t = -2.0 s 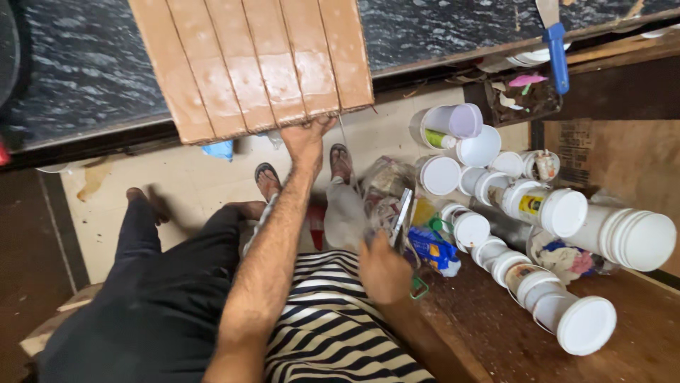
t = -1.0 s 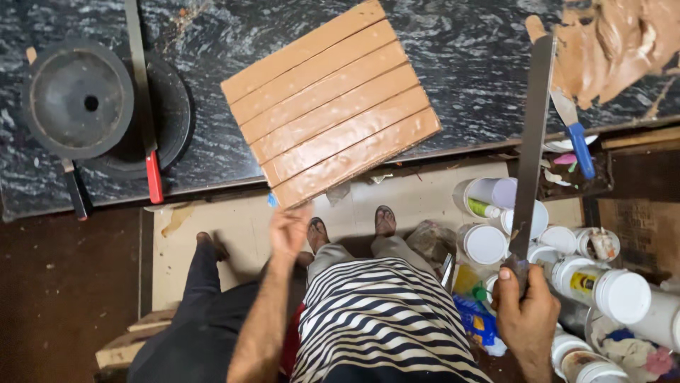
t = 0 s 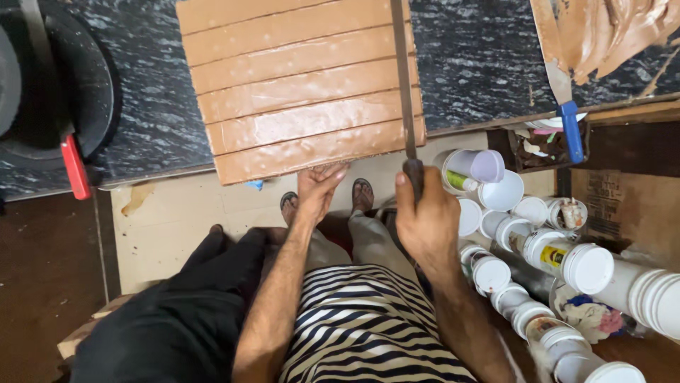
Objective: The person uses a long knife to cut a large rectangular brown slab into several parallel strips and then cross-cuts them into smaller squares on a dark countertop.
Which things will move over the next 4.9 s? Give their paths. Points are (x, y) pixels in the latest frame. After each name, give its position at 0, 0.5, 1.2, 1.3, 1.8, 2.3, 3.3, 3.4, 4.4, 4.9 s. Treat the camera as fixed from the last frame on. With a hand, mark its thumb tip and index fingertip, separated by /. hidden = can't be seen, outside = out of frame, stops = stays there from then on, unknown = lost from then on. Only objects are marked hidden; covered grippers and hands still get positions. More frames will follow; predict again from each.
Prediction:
large rectangular brown slab: (303, 77) (297, 80) (291, 81) (291, 81) (291, 84) (306, 86) (312, 88) (317, 89) (341, 83) (350, 82)
long knife with grey handle: (406, 85) (384, 59) (376, 56) (376, 56) (375, 59) (340, 55) (310, 59) (299, 64) (264, 70) (258, 75)
left hand: (340, 176)/(326, 182) (360, 171)/(353, 161) (360, 164)/(342, 147) (360, 164)/(343, 147) (360, 165)/(342, 146) (343, 167)/(338, 160) (333, 172)/(324, 161) (328, 175)/(318, 162) (317, 177)/(306, 162) (312, 178)/(296, 159)
right hand: (402, 177)/(413, 175) (381, 135)/(400, 138) (369, 119)/(389, 125) (369, 117)/(388, 125) (369, 117)/(389, 124) (339, 121)/(361, 126) (312, 122)/(336, 127) (301, 128)/(325, 131) (269, 136)/(294, 141) (263, 137)/(288, 141)

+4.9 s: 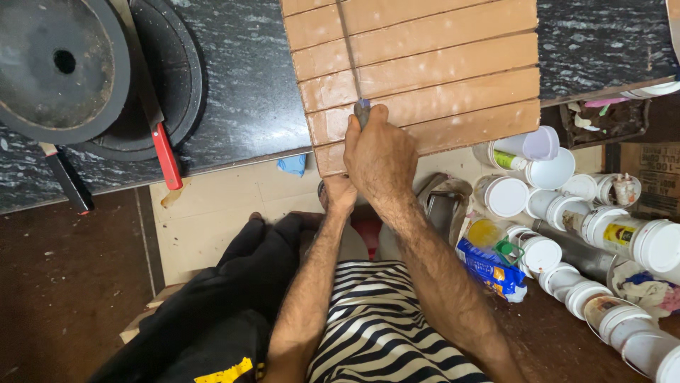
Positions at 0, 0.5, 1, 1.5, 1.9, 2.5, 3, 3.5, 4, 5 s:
large rectangular brown slab: (412, 64) (406, 61) (370, 64) (356, 60) (354, 55) (354, 53) (354, 54) (353, 56) (349, 58) (351, 76)
long knife with grey handle: (350, 51) (406, 43) (551, 25) (490, 21) (488, 17) (485, 18) (492, 20) (487, 21) (485, 28) (468, 107)
left hand: (367, 166)/(349, 146) (369, 167)/(364, 158) (409, 162)/(409, 151) (419, 155)/(412, 137) (423, 148)/(406, 131) (424, 147)/(407, 129) (424, 148)/(405, 129) (424, 147)/(404, 129) (426, 144)/(407, 128) (430, 136)/(413, 124)
right hand: (351, 119)/(373, 124) (400, 110)/(415, 117) (528, 93)/(535, 109) (475, 85)/(489, 95) (474, 76)/(488, 85) (473, 73)/(486, 82) (478, 72)/(492, 79) (475, 71)/(489, 79) (476, 76)/(492, 79) (470, 186)/(488, 184)

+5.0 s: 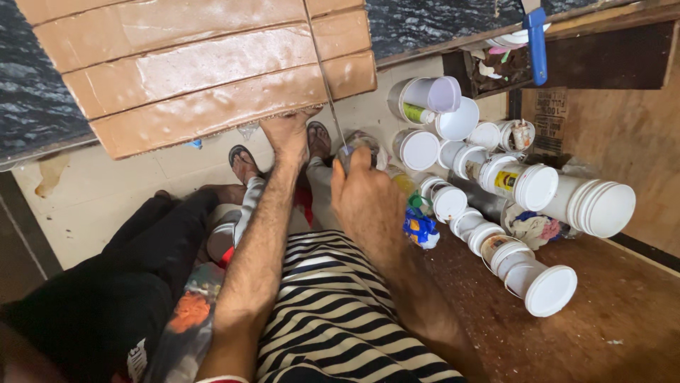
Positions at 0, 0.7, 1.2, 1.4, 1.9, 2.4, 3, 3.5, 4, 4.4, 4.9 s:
large rectangular brown slab: (207, 37) (208, 37) (208, 30) (215, 26) outside (244, 9) (239, 14) (236, 16) (232, 20) (223, 23) (220, 37)
long knife with grey handle: (322, 72) (325, 72) (326, 68) (326, 61) (370, 207) outside outside outside outside (253, 5) (270, 87)
left hand: (318, 104)/(298, 92) (315, 103)/(298, 91) (314, 98)/(309, 92) (317, 96)/(309, 89) (317, 108)/(314, 98) (288, 120)/(280, 116) (288, 124)/(263, 100) (287, 126)/(265, 99) (286, 120)/(267, 104) (280, 117)/(258, 95) (273, 109)/(256, 97)
right hand: (334, 165)/(357, 161) (334, 162)/(355, 161) (334, 161)/(356, 158) (330, 148)/(350, 146) (383, 281)/(400, 274) (278, 76)/(304, 87) (258, 49)/(289, 56) (260, 51)/(291, 55) (259, 48)/(287, 53) (259, 81)/(291, 86) (285, 175)/(313, 169)

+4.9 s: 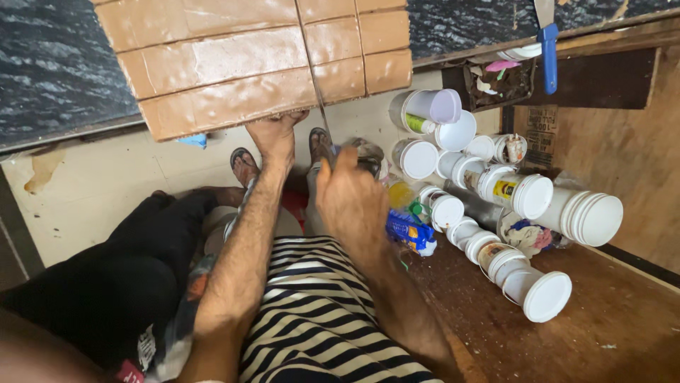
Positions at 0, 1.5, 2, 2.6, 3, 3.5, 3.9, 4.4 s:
large rectangular brown slab: (255, 32) (264, 15) (289, 1) (291, 18) (292, 18) (290, 19) (284, 15) (282, 16)
long knife with grey handle: (313, 80) (326, 141) (312, 14) outside outside outside outside (253, 17)
left hand: (300, 104)/(283, 92) (303, 100)/(288, 87) (290, 126)/(281, 119) (279, 130)/(254, 106) (276, 130)/(251, 107) (274, 132)/(248, 106) (277, 132)/(251, 107) (272, 123)/(246, 101)
right hand: (321, 164)/(347, 161) (341, 253)/(347, 246) (320, 148)/(337, 141) (259, 72)/(289, 77) (255, 70)/(286, 73) (254, 70)/(284, 71) (253, 64)/(284, 68) (260, 98)/(291, 102)

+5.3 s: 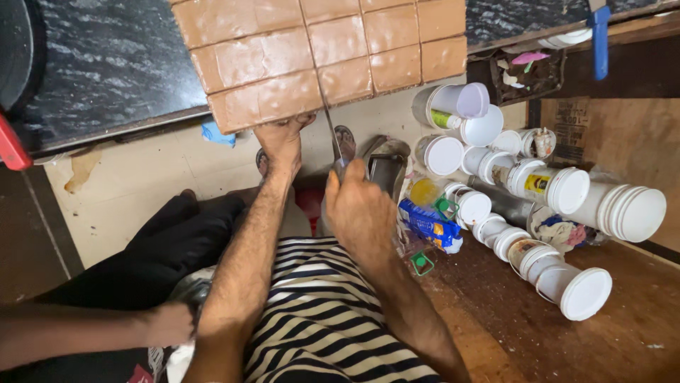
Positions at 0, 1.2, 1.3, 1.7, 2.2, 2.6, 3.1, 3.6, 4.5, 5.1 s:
large rectangular brown slab: (321, 30) outside outside (348, 3) (350, 7) (346, 7) (336, 2) (337, 9) (345, 24) (344, 12)
long knife with grey handle: (321, 90) (374, 201) (352, 130) outside outside outside outside (254, 47) (272, 82) (281, 97)
left hand: (306, 109)/(287, 96) (311, 122)/(308, 111) (309, 128)/(301, 116) (292, 128)/(283, 114) (289, 126)/(282, 115) (288, 128)/(280, 118) (283, 119)/(274, 106) (286, 120)/(277, 111) (286, 113)/(280, 105) (287, 115)/(280, 105)
right hand: (330, 175)/(354, 171) (377, 283)/(395, 277) (364, 251)/(377, 245) (264, 80)/(291, 90) (256, 64)/(284, 73) (255, 62)/(284, 71) (252, 74)/(284, 79) (271, 142)/(303, 143) (281, 157)/(307, 157) (294, 189)/(326, 167)

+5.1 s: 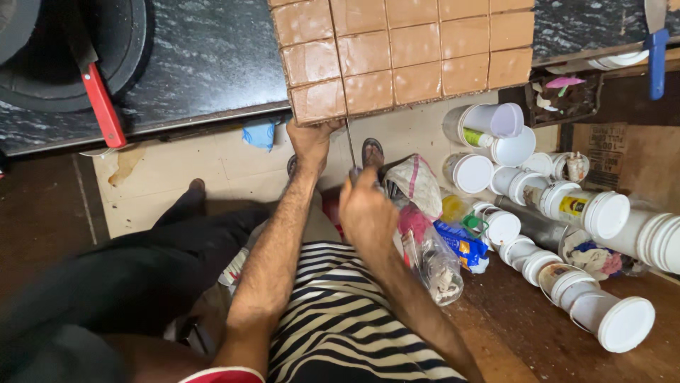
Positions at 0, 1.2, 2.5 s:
large rectangular brown slab: (402, 27) (416, 2) outside
long knife with grey handle: (344, 96) (638, 202) outside
left hand: (337, 116)/(332, 107) (357, 116)/(349, 104) (194, 110)/(117, 109)
right hand: (345, 183)/(375, 164) (518, 287)/(529, 290) outside

